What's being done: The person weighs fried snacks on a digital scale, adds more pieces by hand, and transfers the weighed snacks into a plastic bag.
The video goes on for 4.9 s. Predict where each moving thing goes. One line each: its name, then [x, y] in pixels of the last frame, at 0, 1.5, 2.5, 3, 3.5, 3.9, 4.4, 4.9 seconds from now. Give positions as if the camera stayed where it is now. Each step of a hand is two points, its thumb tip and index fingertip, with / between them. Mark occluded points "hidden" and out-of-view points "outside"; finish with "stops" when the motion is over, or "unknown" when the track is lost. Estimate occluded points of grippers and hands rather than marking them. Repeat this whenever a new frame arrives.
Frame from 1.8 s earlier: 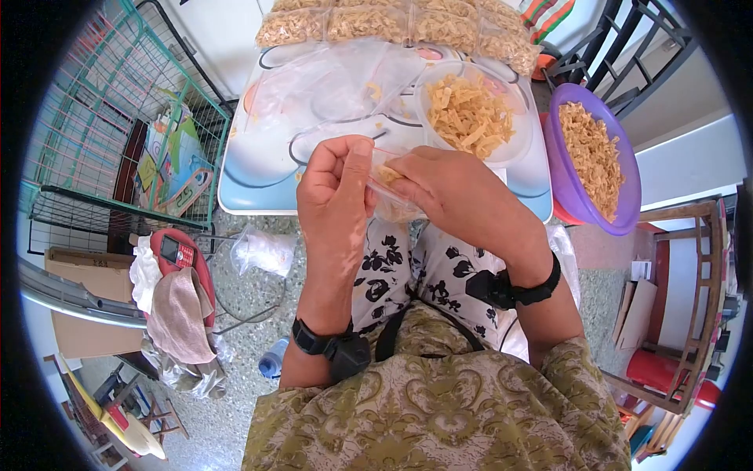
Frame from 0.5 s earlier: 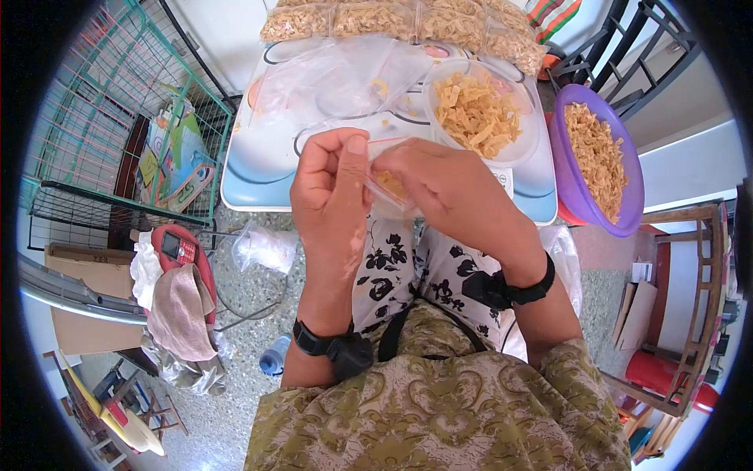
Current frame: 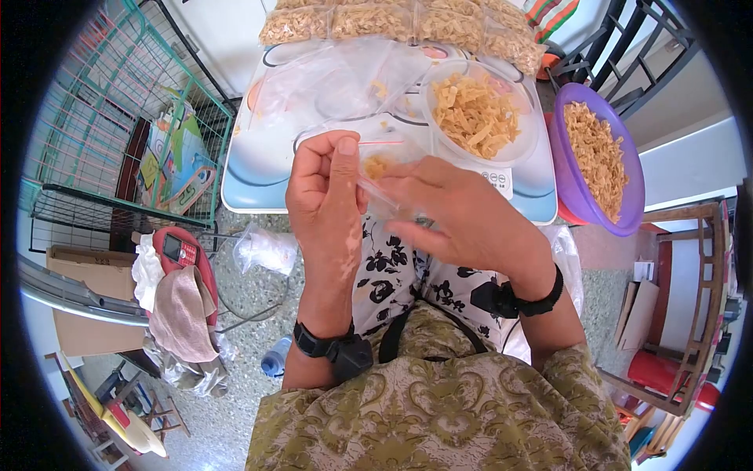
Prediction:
small clear zip bag of snacks: [386, 179] [391, 202] [372, 163] [387, 161] [385, 161] [383, 164] [385, 132] [386, 123]
left hand: [350, 137]/[355, 137] [338, 149]/[330, 132] [346, 150]/[339, 134] [368, 154]/[357, 136] [357, 147]/[349, 138] [364, 135]/[357, 138] [355, 101]/[354, 107] [357, 106]/[355, 108]
right hand: [405, 215]/[394, 186] [401, 162]/[404, 149] [425, 151]/[433, 141] [422, 199]/[401, 174] [419, 183]/[406, 167] [414, 174]/[396, 152] [518, 151]/[513, 132] [427, 217]/[423, 194]

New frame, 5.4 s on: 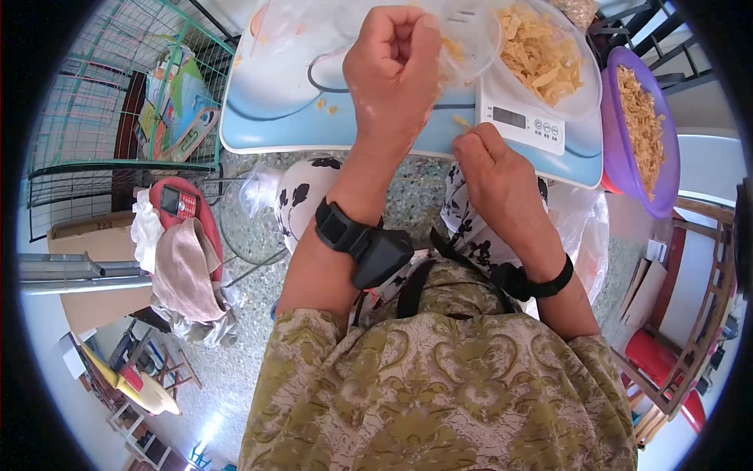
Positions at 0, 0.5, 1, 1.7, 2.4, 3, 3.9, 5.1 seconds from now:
small clear zip bag of snacks: [459, 49] [470, 49] [452, 52] [426, 52] [433, 46] [434, 54] [420, 44] [426, 45]
single fried snack strip: [461, 121] [502, 132] [598, 43] [570, 15] hidden hidden hidden hidden
left hand: [431, 17]/[426, 20] [451, 30]/[446, 30] [424, 19]/[426, 25] [387, 21]/[395, 27] [384, 24]/[392, 31] [388, 22]/[391, 29] [361, 13]/[365, 22] [379, 16]/[383, 22]
right hand: [470, 164]/[468, 151] [511, 163]/[512, 152] [608, 73]/[608, 64] [587, 37]/[578, 20] [568, 40]/[567, 39] [494, 5]/outside [568, 12]/outside [567, 29]/[572, 9]

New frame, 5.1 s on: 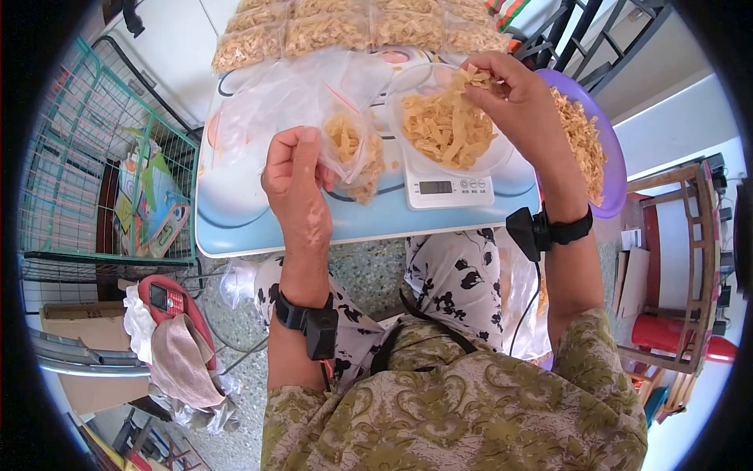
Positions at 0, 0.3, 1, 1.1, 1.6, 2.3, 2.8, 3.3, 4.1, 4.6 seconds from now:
small clear zip bag of snacks: [351, 146] [351, 145] [349, 147] [348, 147] [353, 148] [352, 147] [359, 144] [351, 162] [339, 164] [338, 173]
handful of fried snack strips: [473, 80] [467, 100] [457, 111] [466, 105] [485, 87] [485, 83] [382, 84] [334, 135] [331, 138] [326, 144]
left hand: [308, 129]/[313, 132] [310, 130]/[314, 133] [307, 130]/[310, 134] [306, 130]/[310, 134] [313, 130]/[317, 133] [314, 132]/[317, 135] [322, 131]/[327, 135] [314, 131]/[318, 134] [292, 134]/[303, 137] [296, 135]/[307, 140]
right hand: [470, 89]/[472, 66] [459, 107]/[455, 81] [454, 114]/[453, 94] [461, 108]/[458, 89] [503, 71]/[491, 57] [504, 71]/[495, 57] [387, 83]/[395, 47] [361, 154]/[346, 139] [358, 142]/[343, 114] [338, 150]/[332, 133]

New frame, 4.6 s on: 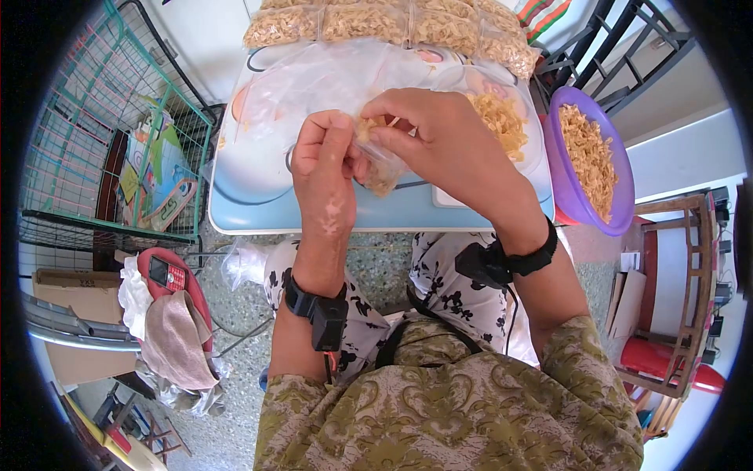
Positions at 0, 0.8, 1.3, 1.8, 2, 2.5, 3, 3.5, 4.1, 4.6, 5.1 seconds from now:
small clear zip bag of snacks: [376, 158] [365, 158] [373, 138] [378, 135] [379, 135] [378, 134] [377, 135] [381, 135] [379, 135] [381, 135] [375, 142]
handful of fried snack strips: hidden hidden hidden [467, 109] [496, 94] [532, 89] [501, 111] [487, 130] [541, 76] [477, 92] [371, 124]
left hand: [338, 114]/[347, 121] [338, 117]/[343, 125] [323, 116]/[331, 122] [330, 114]/[339, 120] [331, 113]/[339, 120] [333, 115]/[339, 123] stops
right hand: [382, 134]/[376, 118] [377, 155]/[376, 149] [491, 106]/[489, 85] [465, 120]/[464, 96] [492, 107]/[489, 91] [530, 84]/[524, 77] [499, 117]/[497, 97] [488, 148]/[477, 105] [549, 83]/[538, 72] [479, 98]/[469, 82] [380, 130]/[378, 111]

